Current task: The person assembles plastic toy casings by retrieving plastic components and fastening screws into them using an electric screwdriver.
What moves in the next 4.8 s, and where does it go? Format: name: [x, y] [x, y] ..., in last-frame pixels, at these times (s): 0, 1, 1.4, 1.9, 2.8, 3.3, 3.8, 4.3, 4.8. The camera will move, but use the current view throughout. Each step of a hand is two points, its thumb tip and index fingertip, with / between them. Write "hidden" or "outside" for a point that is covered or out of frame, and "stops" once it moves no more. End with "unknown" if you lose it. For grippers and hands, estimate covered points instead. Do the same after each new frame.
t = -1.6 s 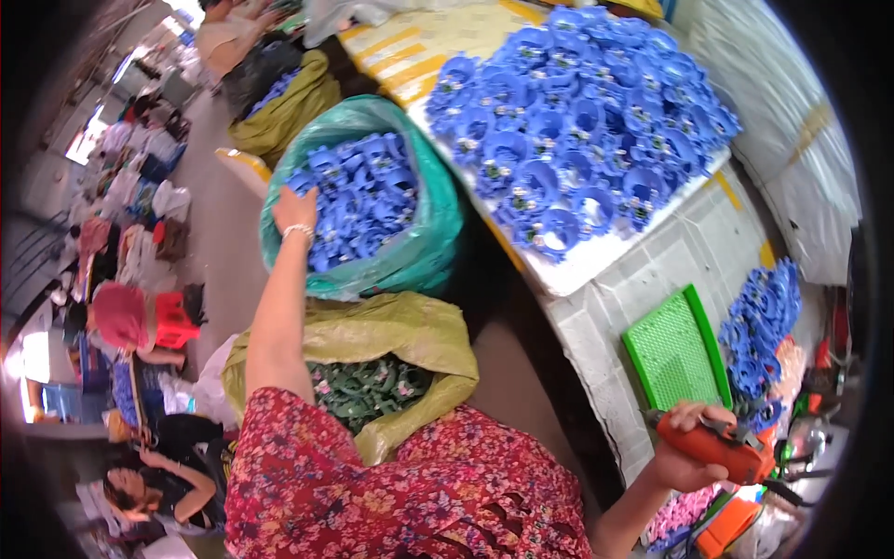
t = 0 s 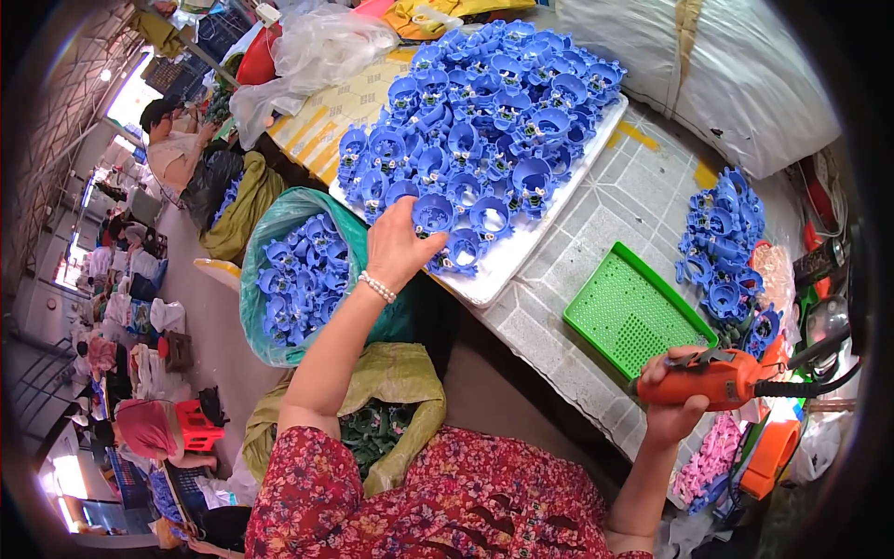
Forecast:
orange electric screwdriver: [703, 380] [712, 357] [703, 347] [685, 334] [684, 329] [696, 341] [666, 401] [659, 390] [651, 396]
blue plastic toy casing: [433, 217] [560, 349] [567, 354] stops
left hand: [441, 237]/[419, 210] [558, 346]/[571, 340] [577, 372]/[578, 350] [584, 372]/[579, 345] [585, 374]/[579, 346] [587, 380]/[580, 348] stops
right hand: [704, 407]/[678, 350] [715, 381]/[683, 328] [709, 378]/[673, 314] [692, 361]/[659, 303] [693, 352]/[658, 300] [715, 377]/[673, 307] [678, 471]/[648, 360] [669, 454]/[637, 355] [651, 455]/[626, 363]

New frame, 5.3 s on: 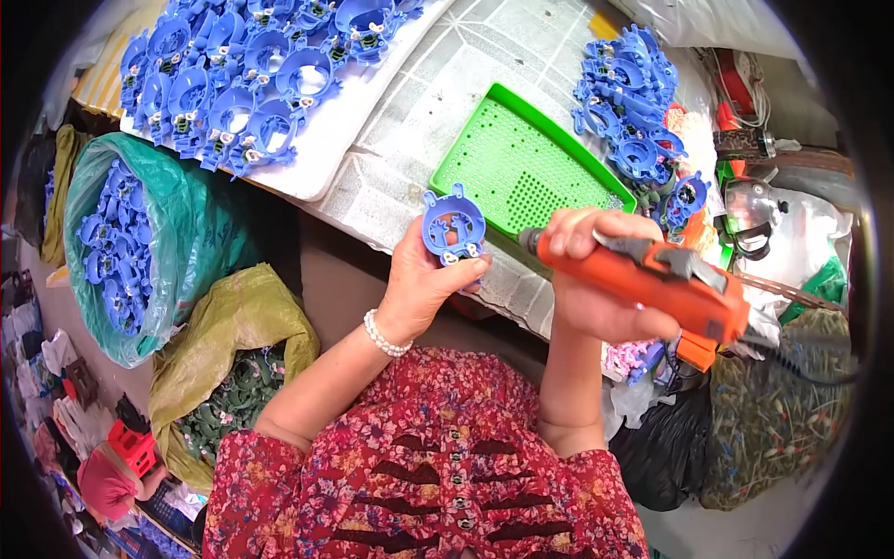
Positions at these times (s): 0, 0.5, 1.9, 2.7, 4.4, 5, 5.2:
orange electric screwdriver: [640, 277] hidden [600, 313] [585, 304] [615, 260] stops
left hand: [484, 258]/[466, 225] [482, 259]/[464, 231] [481, 259]/[466, 230] [486, 255]/[466, 227] [125, 303]/[107, 325] [143, 320]/[129, 336] [123, 308]/[117, 321]

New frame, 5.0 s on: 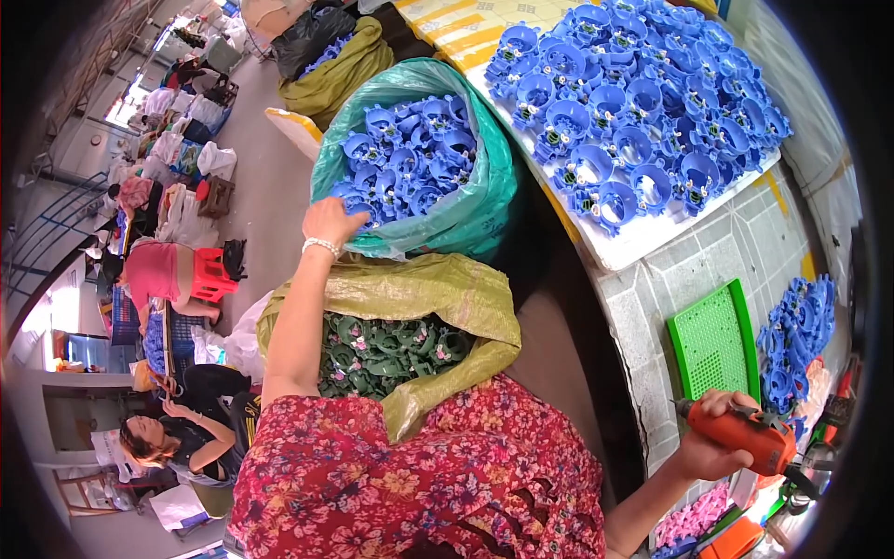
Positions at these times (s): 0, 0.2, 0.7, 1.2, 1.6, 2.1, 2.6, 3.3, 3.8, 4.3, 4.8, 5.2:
orange electric screwdriver: [740, 433] [741, 434] [747, 435] [747, 441] [742, 442] [741, 447] [753, 401] [755, 409] [771, 429] [790, 418] [787, 406] [777, 409]
blue plastic toy casing: [613, 205] [613, 205] [613, 205] [613, 205] [613, 205] [609, 208] [701, 340] [702, 378] [669, 365] [652, 365] [665, 363] [661, 365]
left hand: [365, 219]/[340, 216] [353, 195]/[337, 197] [378, 187]/[360, 163] [367, 175]/[356, 159] [575, 214]/[577, 165] [599, 231]/[611, 184] [693, 364]/[710, 303] [690, 393]/[703, 355] [665, 386]/[677, 351] [652, 393]/[664, 361] [654, 396]/[675, 351] [656, 395]/[672, 360]
right hand: [748, 467]/[743, 393] [749, 467]/[746, 394] [754, 469]/[752, 394] [746, 475]/[747, 403] [739, 469]/[735, 403] [737, 475]/[735, 410] [713, 379]/[744, 369] [720, 386]/[741, 379] [754, 423]/[762, 388] [769, 395]/[767, 371] [775, 395]/[772, 365] [762, 400]/[765, 366]

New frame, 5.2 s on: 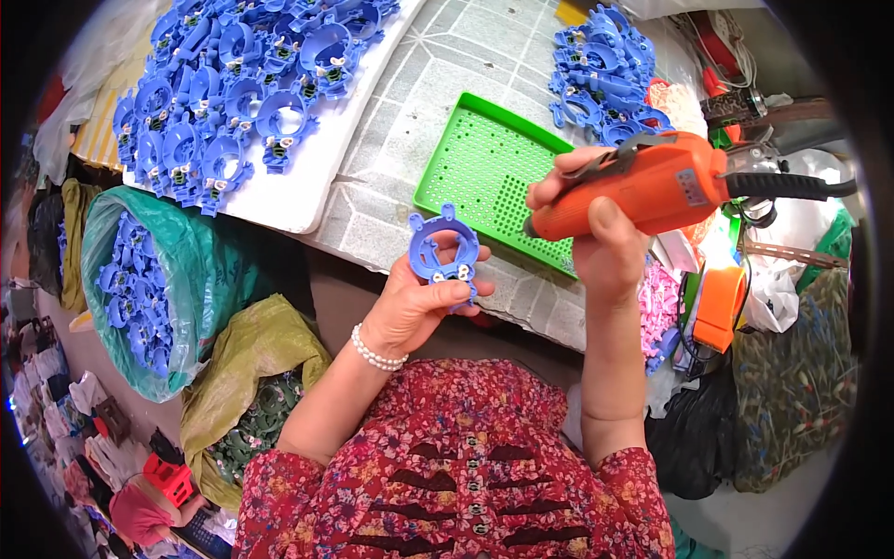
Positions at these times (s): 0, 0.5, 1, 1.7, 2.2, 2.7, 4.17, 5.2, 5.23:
orange electric screwdriver: [631, 190] [611, 218] [628, 197] [624, 228] [611, 222] [646, 225] [594, 224] stops
blue plastic toy casing: [444, 256] [432, 257] [473, 263] [520, 278] [505, 268] [478, 264] [432, 241] stops
left hand: [466, 288]/[461, 233] [460, 286]/[455, 236] [471, 318]/[511, 190] [546, 360]/[545, 203] [543, 339]/[527, 206] [512, 299]/[497, 220] [453, 264]/[448, 222] [461, 270]/[448, 222] [460, 271]/[448, 221]
right hand: [592, 202]/[569, 155] [630, 259]/[551, 185] [550, 251]/[559, 196] [559, 287]/[567, 237] [551, 266]/[560, 220] [615, 263]/[587, 194] [616, 270]/[536, 189] stops

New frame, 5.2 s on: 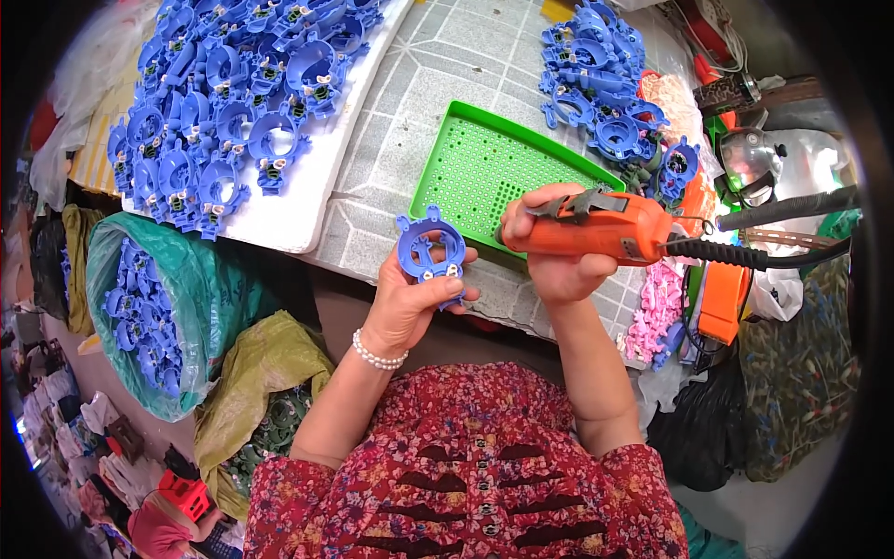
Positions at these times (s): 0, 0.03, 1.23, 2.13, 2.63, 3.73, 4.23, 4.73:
orange electric screwdriver: [590, 228] [590, 228] [637, 356] [627, 347] [623, 342] [608, 233] [589, 226] [602, 234]
blue plastic toy casing: [432, 254] [432, 255] [462, 265] [465, 262] [466, 262] [452, 261] stops
left hand: [459, 280]/[444, 232] [459, 281]/[445, 232] [493, 288]/[476, 245] [500, 280]/[477, 248] [500, 280]/[474, 239] [480, 284]/[456, 250] stops
right hand: [615, 272]/[529, 193] [617, 272]/[530, 193] [689, 420]/[610, 302] [670, 410]/[591, 292] [657, 398]/[582, 290] [659, 293]/[555, 194] [632, 279]/[537, 191] [653, 296]/[552, 193]

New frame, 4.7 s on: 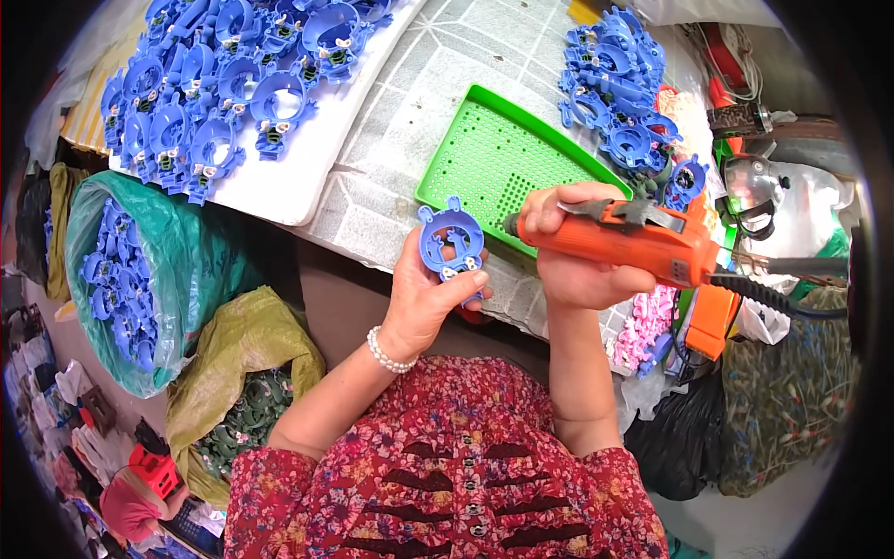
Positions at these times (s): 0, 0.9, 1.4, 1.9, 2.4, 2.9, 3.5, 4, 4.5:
orange electric screwdriver: [619, 238] [589, 332] [576, 329] [650, 301] [636, 262] [629, 254] [631, 250] [629, 263] [633, 251]
blue plastic toy casing: [453, 246] [460, 245] [464, 241] [457, 242] [165, 264] hidden hidden hidden hidden
blue plastic toy casing: [169, 136] [169, 136] [169, 136] [169, 136] [169, 136] [169, 136] [169, 136] [172, 137] [189, 128]
left hand: [484, 274]/[460, 236] [488, 269]/[464, 234] [491, 262]/[463, 235] [483, 273]/[459, 232] [191, 260]/[162, 252] [121, 236]/[100, 250] unknown
right hand: [663, 305]/[572, 190] [631, 397]/[543, 278] [622, 401]/[523, 280] [698, 355]/[631, 238] [685, 302]/[609, 207] [668, 291]/[598, 208] [672, 288]/[597, 202] [659, 300]/[595, 221] [606, 255]/[595, 216]

